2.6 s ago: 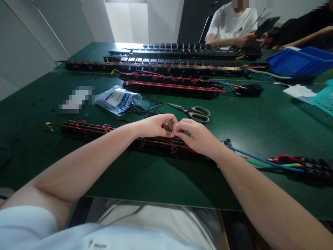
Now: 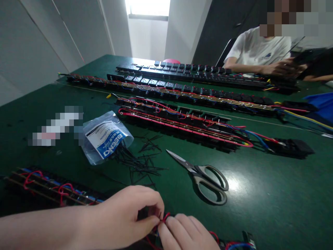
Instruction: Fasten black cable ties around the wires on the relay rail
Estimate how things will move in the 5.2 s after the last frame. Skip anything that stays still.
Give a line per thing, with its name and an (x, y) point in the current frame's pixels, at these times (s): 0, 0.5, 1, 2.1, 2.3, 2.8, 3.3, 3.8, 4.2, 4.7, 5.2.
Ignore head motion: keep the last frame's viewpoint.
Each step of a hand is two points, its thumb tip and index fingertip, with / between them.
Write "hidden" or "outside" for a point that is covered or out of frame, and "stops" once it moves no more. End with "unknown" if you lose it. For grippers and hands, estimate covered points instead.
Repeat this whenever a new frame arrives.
black cable tie: hidden hidden hidden hidden hidden hidden hidden hidden (129, 151) (131, 143) (132, 148)
left hand: (152, 218)/(158, 221) (156, 207)/(159, 214) (151, 206)/(161, 198) (151, 201)/(149, 180) (146, 195)/(149, 177) (144, 199)/(146, 176) (135, 155)/(139, 151) (132, 156)/(138, 157) (135, 153)/(142, 147) (134, 143)/(136, 138) unknown
right hand: (163, 229)/(159, 223) (168, 228)/(157, 221) (170, 211)/(161, 205) (163, 200)/(162, 183) (182, 194)/(175, 169) (178, 188)/(171, 175) (172, 188)/(167, 186) stops

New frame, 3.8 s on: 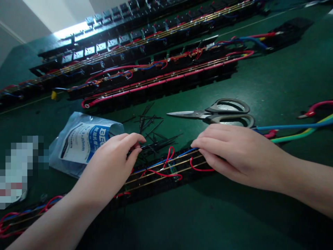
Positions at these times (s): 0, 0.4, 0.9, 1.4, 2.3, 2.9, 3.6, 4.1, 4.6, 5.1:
black cable tie: hidden (130, 141) (124, 131) (129, 135) (136, 143) (185, 183) (179, 182) (169, 172) (175, 169) (178, 164)
left hand: (138, 145)/(144, 142) (138, 139)/(142, 128) (127, 128)/(124, 119) unknown
right hand: (202, 148)/(195, 150) (202, 148)/(195, 150) (202, 147)/(196, 150) (202, 148)/(195, 150) (203, 147)/(196, 149) (201, 162)/(194, 158) (182, 148)/(188, 156) (178, 135)/(181, 143) (174, 149)/(181, 157) (171, 155)/(175, 159)

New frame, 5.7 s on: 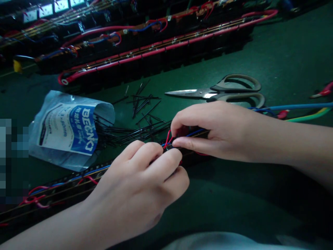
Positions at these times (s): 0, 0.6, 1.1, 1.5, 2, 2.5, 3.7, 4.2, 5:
black cable tie: (175, 148) (179, 153) (178, 156) (179, 156) (179, 158) (179, 158) (178, 158) (180, 154) (183, 154)
left hand: (162, 172)/(174, 173) (167, 160)/(177, 165) (168, 151)/(174, 164) (170, 150)/(171, 164) (171, 148)/(172, 164) (177, 150)/(172, 166) (177, 152)/(173, 165) (183, 154)/(176, 160) (169, 153)/(178, 158)
right hand: (170, 139)/(173, 140) (176, 150)/(182, 144) (179, 152)/(181, 152) (179, 155)/(179, 154) (179, 155)/(179, 159) (178, 155)/(178, 158) (180, 157)/(180, 162) (181, 154)/(180, 162) (188, 148)/(191, 161)

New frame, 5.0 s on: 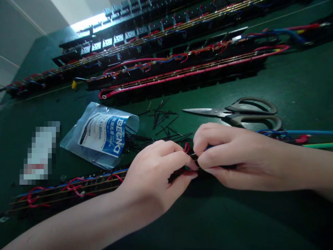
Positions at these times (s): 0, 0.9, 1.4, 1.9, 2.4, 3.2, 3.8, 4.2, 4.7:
black cable tie: (198, 167) (202, 170) (195, 176) (190, 176) (191, 178) (198, 179) (201, 191) (208, 199) (208, 199)
left hand: (185, 165)/(193, 171) (192, 166)/(195, 173) (192, 194)/(192, 200) (197, 210)/(195, 199) (193, 210)/(190, 200) (192, 185)/(190, 191) (193, 185)/(195, 197) (148, 135)/(148, 130) (145, 141)/(149, 143)
right hand: (203, 162)/(206, 175) (214, 168)/(227, 180) (196, 174)/(192, 170) (195, 167)/(191, 168) (196, 165)/(195, 170) (203, 163)/(199, 151) (209, 162)/(204, 155) (209, 162)/(206, 155) (201, 162)/(204, 153)

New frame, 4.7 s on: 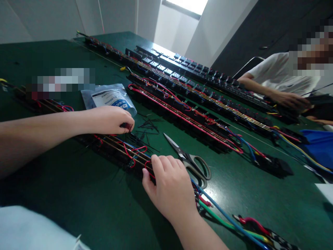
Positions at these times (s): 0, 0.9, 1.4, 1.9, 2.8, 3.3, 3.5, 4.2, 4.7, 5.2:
black relay rail with wires: (99, 140) (99, 140) (99, 140) (99, 140) (100, 128) (100, 126) (90, 123) (103, 130) stops
black cable tie: hidden (138, 135) (147, 119) (162, 162) (182, 157) (182, 156) (177, 161) (175, 164) (160, 188) (157, 180)
left hand: (128, 129)/(128, 133) (134, 132)/(138, 133) (138, 114)/(139, 116) (160, 149)/(160, 157) (150, 178)/(154, 163) (144, 177)/(150, 163) (135, 175)/(138, 162) (153, 159)/(160, 167) (155, 159)/(160, 165) (158, 156)/(162, 165)
right hand: (145, 167)/(152, 163) (145, 166)/(152, 164) (155, 161)/(154, 159) (160, 158)/(159, 164) (181, 147)/(182, 151) (176, 151)/(182, 155) (172, 156)/(176, 162) (171, 159)/(177, 163) (158, 179)/(159, 193) (158, 176)/(155, 181)

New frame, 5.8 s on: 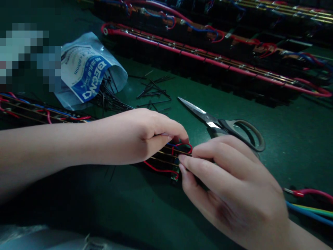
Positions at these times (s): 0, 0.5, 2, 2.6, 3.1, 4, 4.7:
black cable tie: (180, 160) (177, 153) (181, 147) stops
left hand: (172, 134)/(185, 147) (170, 134)/(176, 142) (175, 141)/(176, 146) (173, 139)/(177, 148) (171, 140)/(173, 148) (174, 140)/(178, 151) (172, 142)/(184, 145)
right hand: (183, 164)/(187, 175) (185, 159)/(182, 168) (187, 149)/(183, 153) (186, 148)/(183, 153) (185, 149)/(185, 152) (189, 148)/(190, 153) (191, 146)/(189, 150)

